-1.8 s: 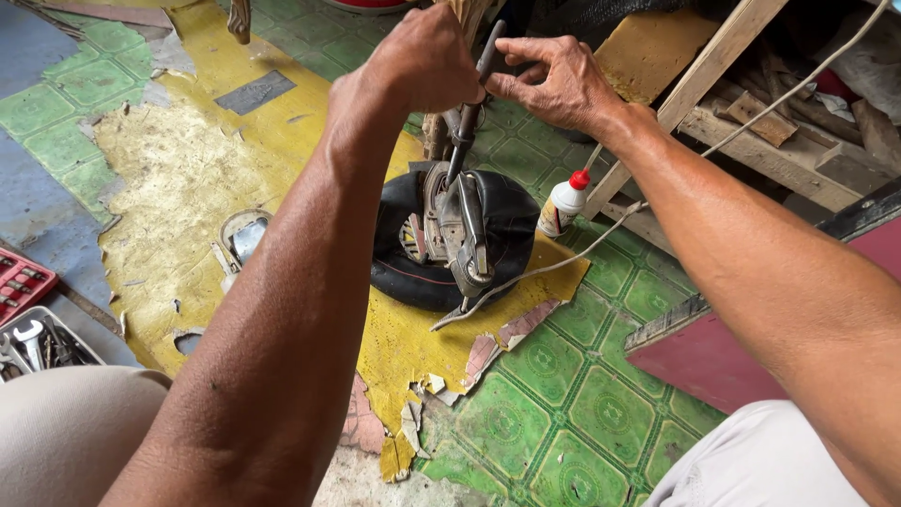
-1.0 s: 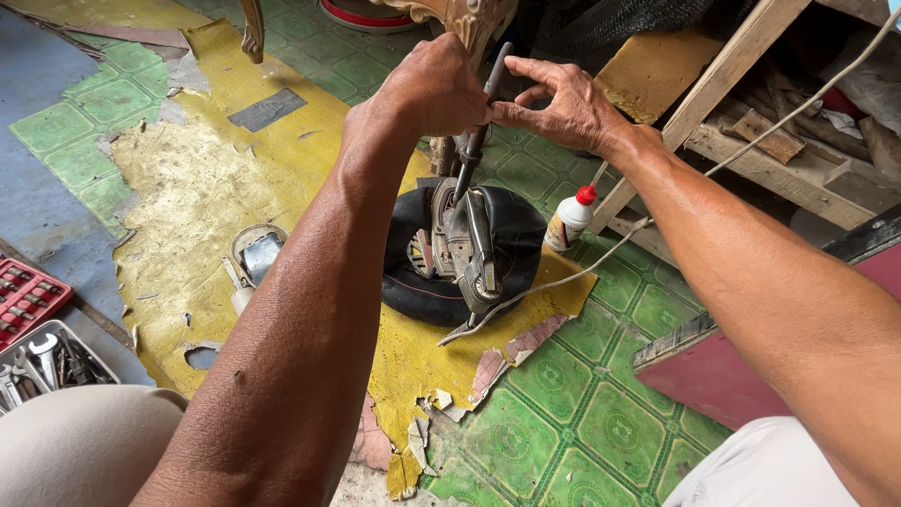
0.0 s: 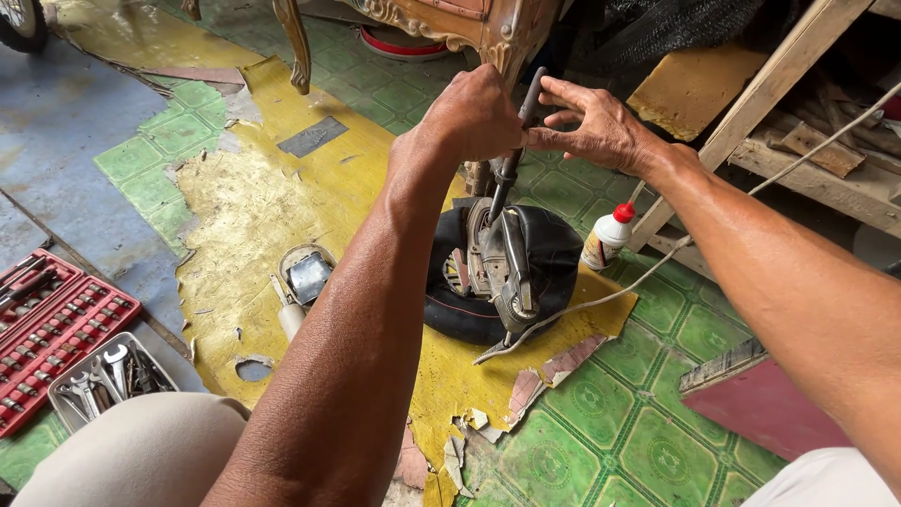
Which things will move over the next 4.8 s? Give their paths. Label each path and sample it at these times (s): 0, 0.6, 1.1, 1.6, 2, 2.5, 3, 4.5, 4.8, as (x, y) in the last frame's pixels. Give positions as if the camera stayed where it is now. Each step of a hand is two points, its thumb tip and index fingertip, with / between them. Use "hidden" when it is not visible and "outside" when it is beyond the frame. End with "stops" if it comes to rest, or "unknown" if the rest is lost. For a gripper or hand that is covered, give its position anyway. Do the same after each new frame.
left hand: (548, 142)/(502, 129) (537, 133)/(501, 141) (516, 136)/(499, 137) (525, 125)/(507, 129) (517, 80)/(501, 90) (555, 66)/(539, 101) (537, 75)/(538, 112) (533, 78)/(537, 101) (534, 76)/(538, 96)
right hand: (534, 146)/(547, 75) (534, 132)/(550, 76) (531, 108)/(534, 92) (516, 103)/(521, 107) (515, 101)/(521, 105) (525, 102)/(521, 116) (527, 93)/(517, 110) (530, 87)/(512, 111) (526, 84)/(511, 111)

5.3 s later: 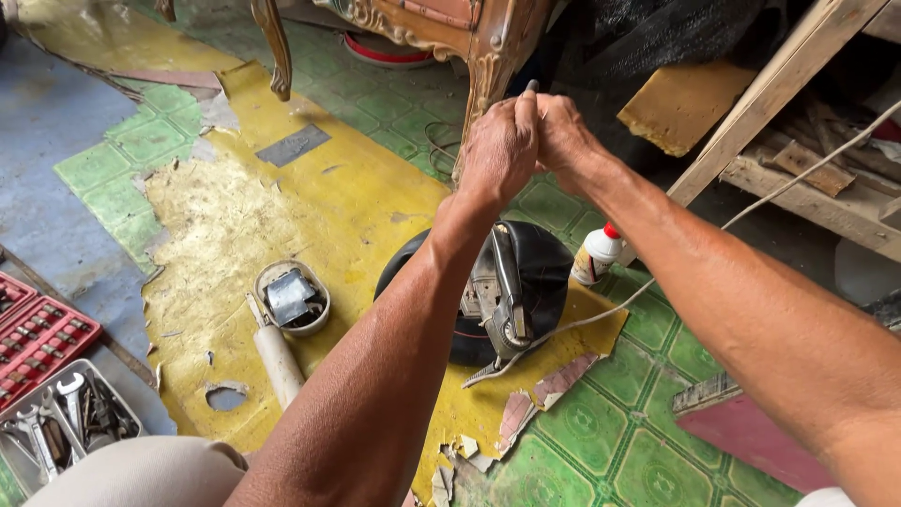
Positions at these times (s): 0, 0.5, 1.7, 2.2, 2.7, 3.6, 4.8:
left hand: (526, 89)/(527, 107) (522, 92)/(530, 120) (530, 86)/(531, 111) (524, 86)/(531, 101) (525, 84)/(532, 107) (531, 94)/(501, 79) (529, 114)/(517, 107)
right hand: (515, 102)/(500, 124) (520, 103)/(508, 127) (526, 99)/(511, 127) (519, 95)/(505, 121) (514, 103)/(509, 132) (548, 98)/(546, 121) (574, 257)/(602, 226)

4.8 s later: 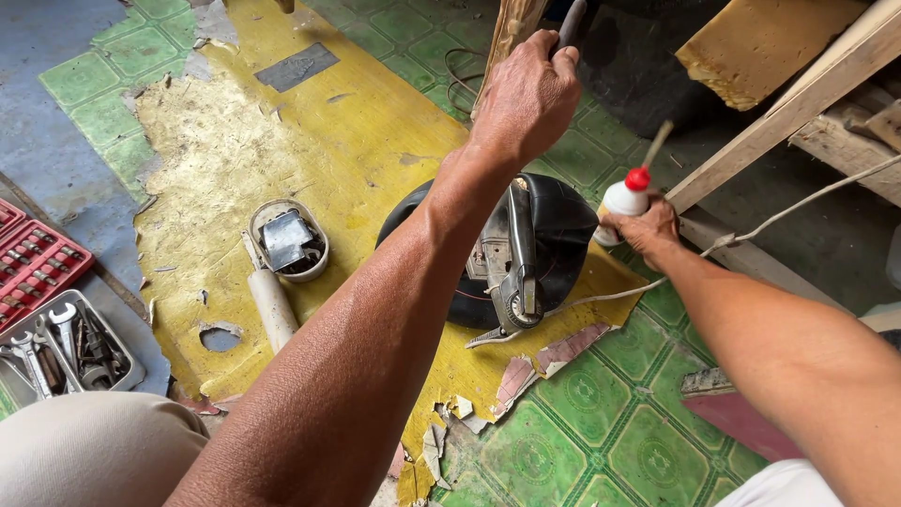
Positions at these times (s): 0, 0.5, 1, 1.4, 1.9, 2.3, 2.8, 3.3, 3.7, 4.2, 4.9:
white squeeze bottle with red cap: (622, 206) (619, 167) (608, 151) (607, 157) (628, 175) (620, 171) (614, 167) (630, 189) (615, 191) (625, 204) (625, 204)
left hand: (568, 43)/(554, 34) (569, 49)/(555, 34) (567, 48)/(559, 40) (571, 50)/(571, 61) (569, 49)/(570, 55) (568, 47)/(564, 41) (572, 47)/(573, 57) (569, 49)/(568, 47) (566, 51)/(566, 45) (562, 51)/(562, 44) (570, 52)/(560, 58)
right hand: (597, 217)/(634, 185) (627, 190)/(613, 145) (620, 167)/(601, 127) (624, 182)/(603, 137) (631, 206)/(625, 153) (626, 200)/(614, 151) (626, 196)/(610, 146) (613, 204)/(637, 169) (611, 203)/(630, 197) (612, 223)/(621, 235) (545, 22)/(562, 75)

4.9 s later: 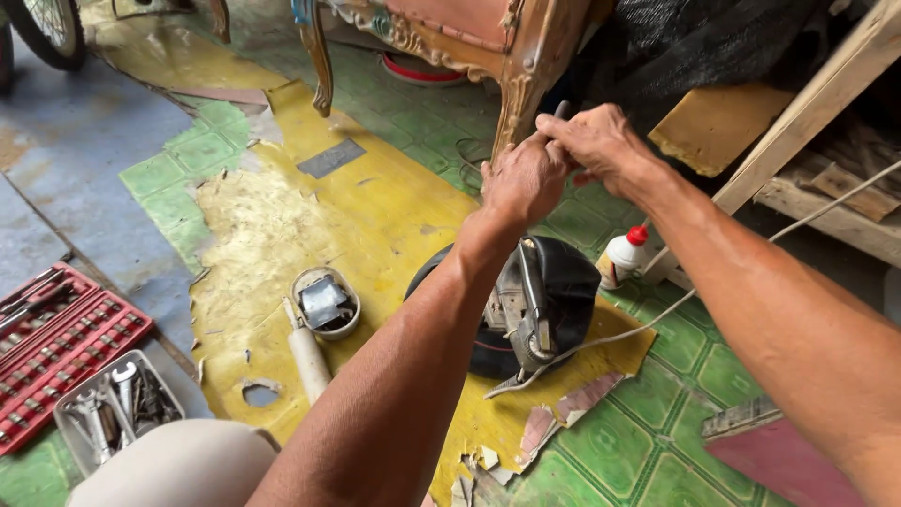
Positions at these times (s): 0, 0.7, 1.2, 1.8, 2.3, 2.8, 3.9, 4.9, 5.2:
left hand: (561, 139)/(553, 144) (558, 137)/(524, 110) (558, 134)/(527, 115) (554, 135)/(551, 146) (555, 135)/(556, 146) (555, 136)/(550, 144) (547, 137)/(517, 104) (559, 138)/(530, 98) (558, 137)/(539, 91)
right hand: (539, 118)/(557, 157) (543, 123)/(556, 150) (545, 125)/(557, 147) (544, 123)/(548, 139) (542, 121)/(552, 145) (542, 123)/(550, 146) (554, 129)/(557, 118) stops

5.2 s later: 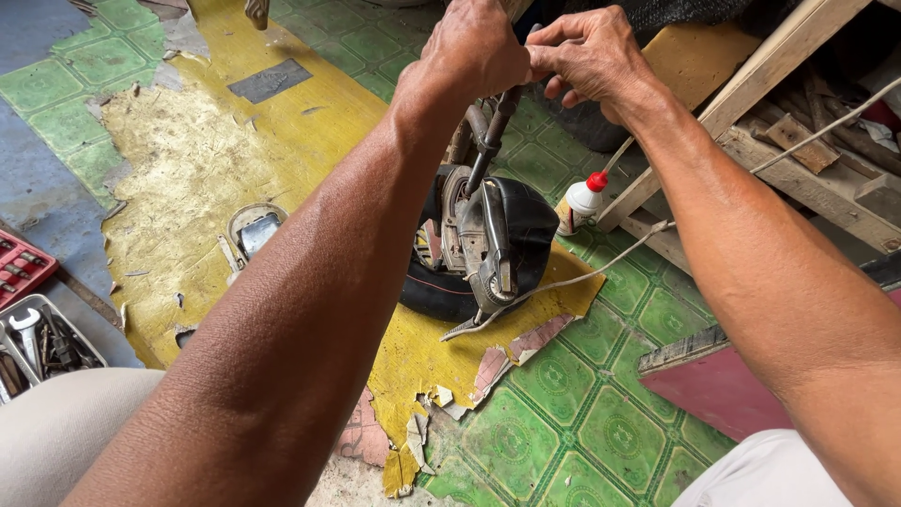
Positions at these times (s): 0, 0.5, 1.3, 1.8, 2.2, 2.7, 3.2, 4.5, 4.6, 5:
beige power cord with plug: (757, 168) (757, 168) (757, 168) (757, 168) (757, 168) (757, 168) (757, 168) outside outside outside
left hand: (528, 65)/(510, 9) (526, 67)/(510, 15) (520, 68)/(510, 14) (512, 60)/(498, 37) (542, 30)/(524, 32) (613, 13)/outside outside outside outside outside
right hand: (526, 56)/(533, 43) (526, 56)/(532, 45) (528, 57)/(531, 46) (544, 40)/(547, 39) (553, 28)/(556, 41) (611, 4)/(593, 47) outside outside outside outside

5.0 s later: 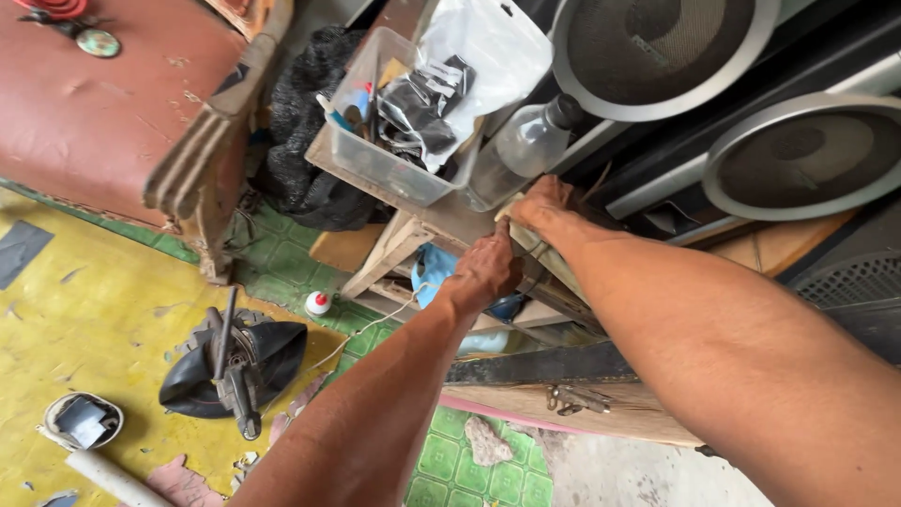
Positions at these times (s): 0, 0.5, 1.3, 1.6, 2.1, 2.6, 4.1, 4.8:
beige power cord with plug: (403, 306) (498, 297) (508, 298) (503, 299) (504, 294) (501, 307) (329, 270) (242, 180)
cream power strip: (552, 263) hidden hidden hidden hidden (590, 267) (552, 273) (552, 273)
left hand: (519, 262)/(498, 214) (498, 251)/(506, 198) (514, 252)/(512, 211) (518, 261)/(521, 208) (514, 254)/(514, 224) (512, 238)/(516, 198) (251, 266)/(258, 265) (194, 264)/(197, 253)
right hand: (516, 215)/(544, 198) (502, 211)/(531, 213) (514, 233)/(529, 228) (513, 230)/(530, 223) (514, 214)/(526, 223) (543, 218)/(522, 230) (338, 200)/(339, 197) (274, 160)/(263, 146)

